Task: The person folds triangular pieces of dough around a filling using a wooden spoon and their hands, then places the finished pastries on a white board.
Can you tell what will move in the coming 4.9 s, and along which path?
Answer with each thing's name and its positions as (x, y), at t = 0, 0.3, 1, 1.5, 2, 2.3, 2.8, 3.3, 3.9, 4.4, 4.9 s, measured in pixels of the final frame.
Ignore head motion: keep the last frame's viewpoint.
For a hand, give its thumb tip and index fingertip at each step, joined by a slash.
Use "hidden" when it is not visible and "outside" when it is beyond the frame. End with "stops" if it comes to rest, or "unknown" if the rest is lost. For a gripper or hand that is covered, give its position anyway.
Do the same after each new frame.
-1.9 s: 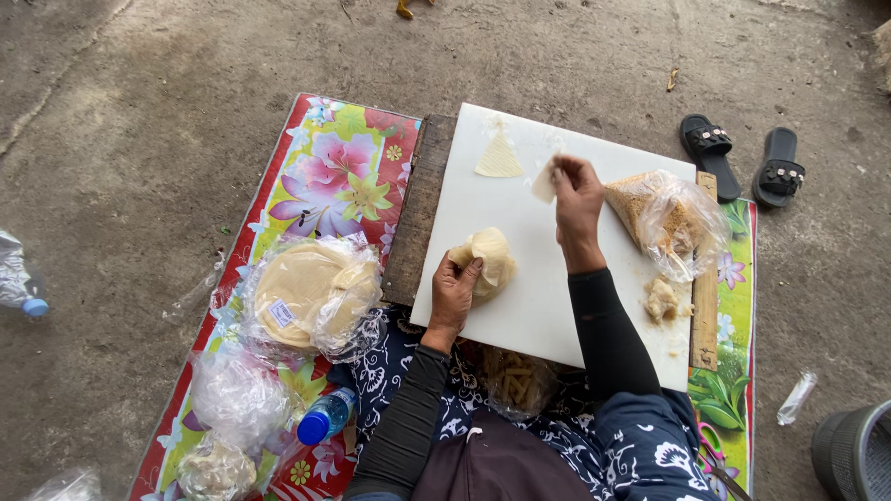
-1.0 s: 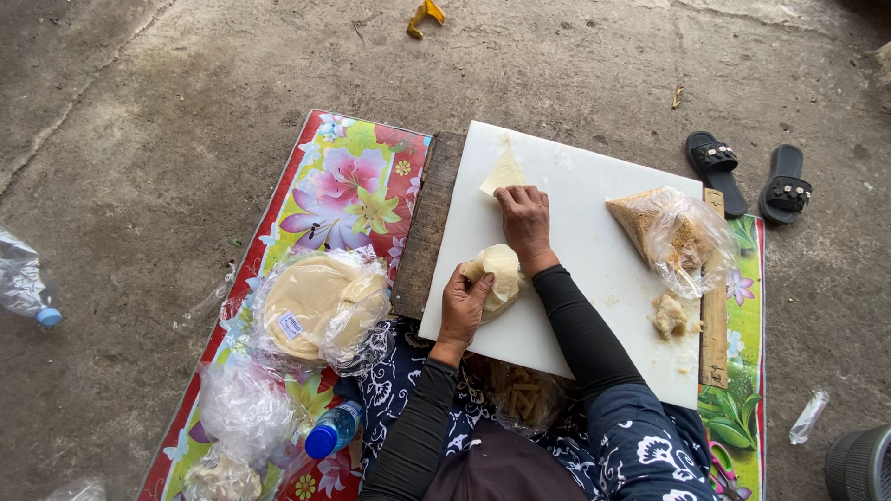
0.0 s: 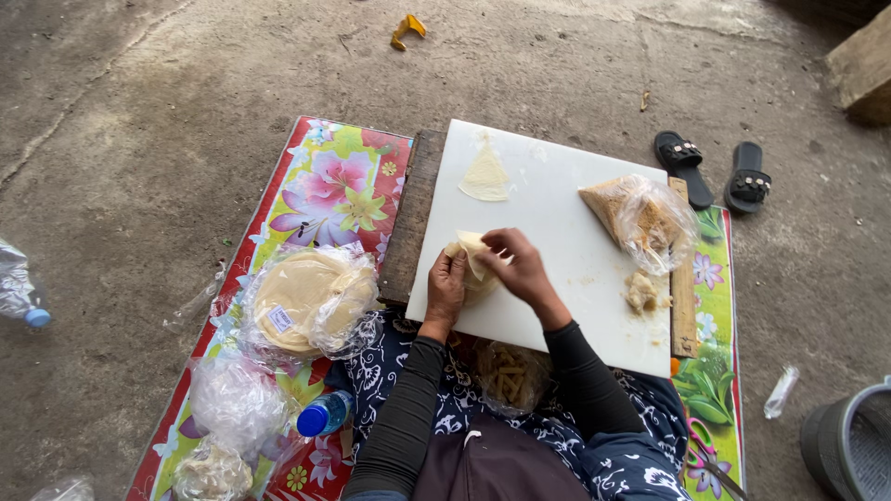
stack of triangular dough wrappers: (475, 264) (473, 266) (486, 274) (486, 273) (485, 268) (485, 269) (485, 271) (479, 272) (466, 284) (473, 289) (474, 286)
triangular dough wrapper: hidden hidden (492, 248) (523, 159) (480, 173) (482, 170) (483, 183) (483, 183) (483, 183) hidden hidden
triangular dough wrapper: hidden hidden hidden hidden hidden hidden hidden hidden (519, 231) (480, 183) (483, 179)
left hand: (461, 254)/(471, 251) (467, 260)/(475, 253) (486, 266)/(477, 256) (484, 262)/(479, 254) (483, 259)/(479, 252) (484, 259)/(478, 251) (480, 257)/(478, 252) (476, 263)/(479, 254) (456, 269)/(450, 261) (464, 270)/(458, 260) (465, 270)/(459, 260)
right hand: (480, 253)/(485, 239) (476, 253)/(484, 241) (501, 240)/(496, 240) (515, 167)/(516, 165) (477, 187)/(475, 182) (476, 191)/(476, 186) (495, 195)/(491, 184) (480, 266)/(485, 249) (530, 224)/(526, 221) (487, 195)/(486, 192) (481, 199)/(479, 195)

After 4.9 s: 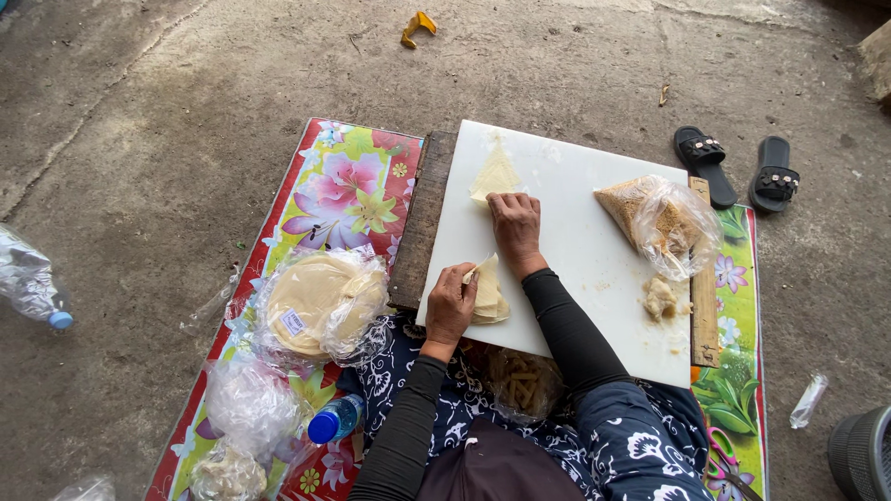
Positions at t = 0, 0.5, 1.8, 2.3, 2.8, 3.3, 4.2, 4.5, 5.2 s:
triangular dough wrapper: hidden hidden (533, 231) (494, 191) (494, 194) (494, 207) stops
left hand: (476, 276)/(471, 266) (471, 272)/(462, 260) (475, 282)/(457, 255) (474, 281)/(457, 256) (475, 280)/(458, 255) (476, 281)/(453, 252) (478, 286)/(474, 265) (476, 286)/(468, 270) (478, 286)/(472, 272)
right hand: (493, 202)/(491, 199) (500, 213)/(500, 199) (541, 227)/(538, 216) (500, 211)/(495, 205) (498, 218)/(491, 211) (473, 254)/(474, 232) (497, 263)/(494, 252) (470, 298)/(467, 263) (519, 251)/(512, 248)

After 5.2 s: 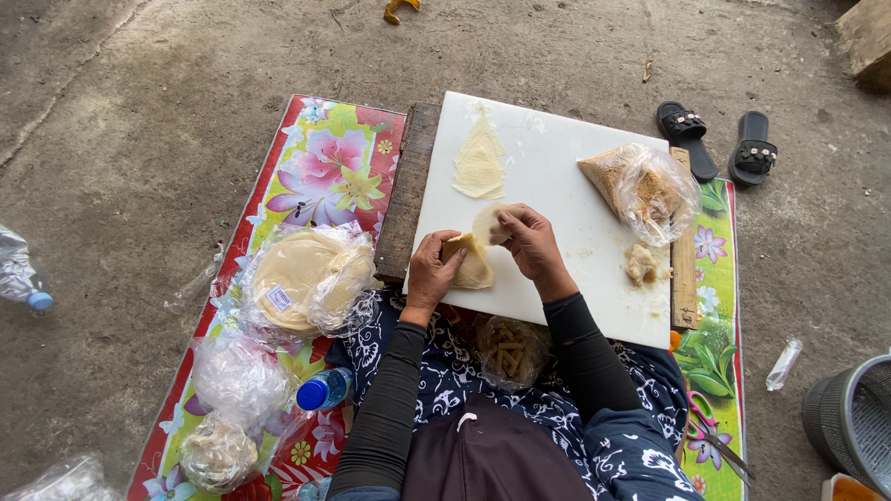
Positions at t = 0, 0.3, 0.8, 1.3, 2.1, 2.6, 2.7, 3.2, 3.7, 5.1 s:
stack of triangular dough wrappers: (468, 263) (469, 262) (466, 262) (452, 243) (465, 256) (469, 259) (470, 257) (468, 255) (470, 254) (472, 268)
triangular dough wrapper: (489, 225) (490, 228) (472, 243) (471, 242) (471, 240) (472, 249) (484, 243) (474, 153) (470, 162) (477, 178)
right hand: (504, 214)/(497, 211) (510, 215)/(500, 213) (477, 236)/(476, 228) (439, 277)/(438, 250) (485, 234)/(483, 231) (488, 242)/(480, 232) (498, 229)/(490, 220) (485, 164)/(482, 160) (466, 180)/(461, 173) (486, 257)/(485, 241)

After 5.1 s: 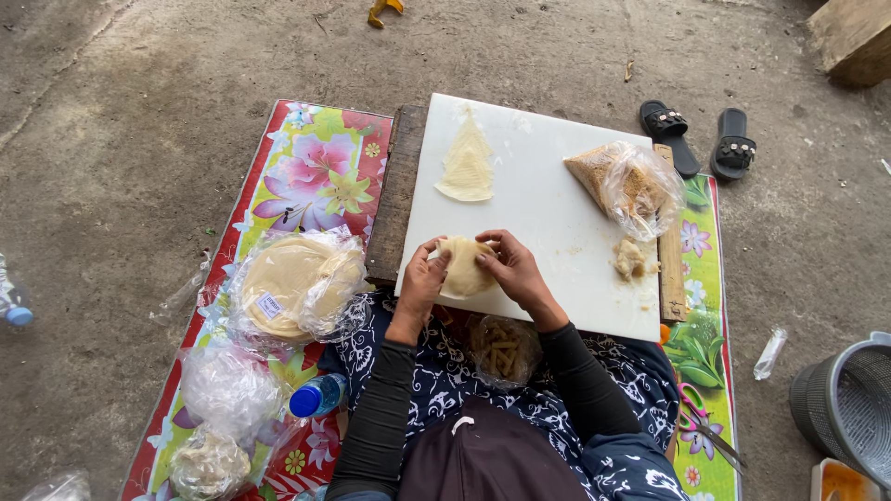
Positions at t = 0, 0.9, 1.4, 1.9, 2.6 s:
triangular dough wrapper: hidden hidden hidden (513, 182) (463, 171)
right hand: (477, 255)/(476, 239) (463, 282)/(463, 263) (475, 262)/(473, 255) (516, 186)/(517, 181) (464, 194)/(458, 186)

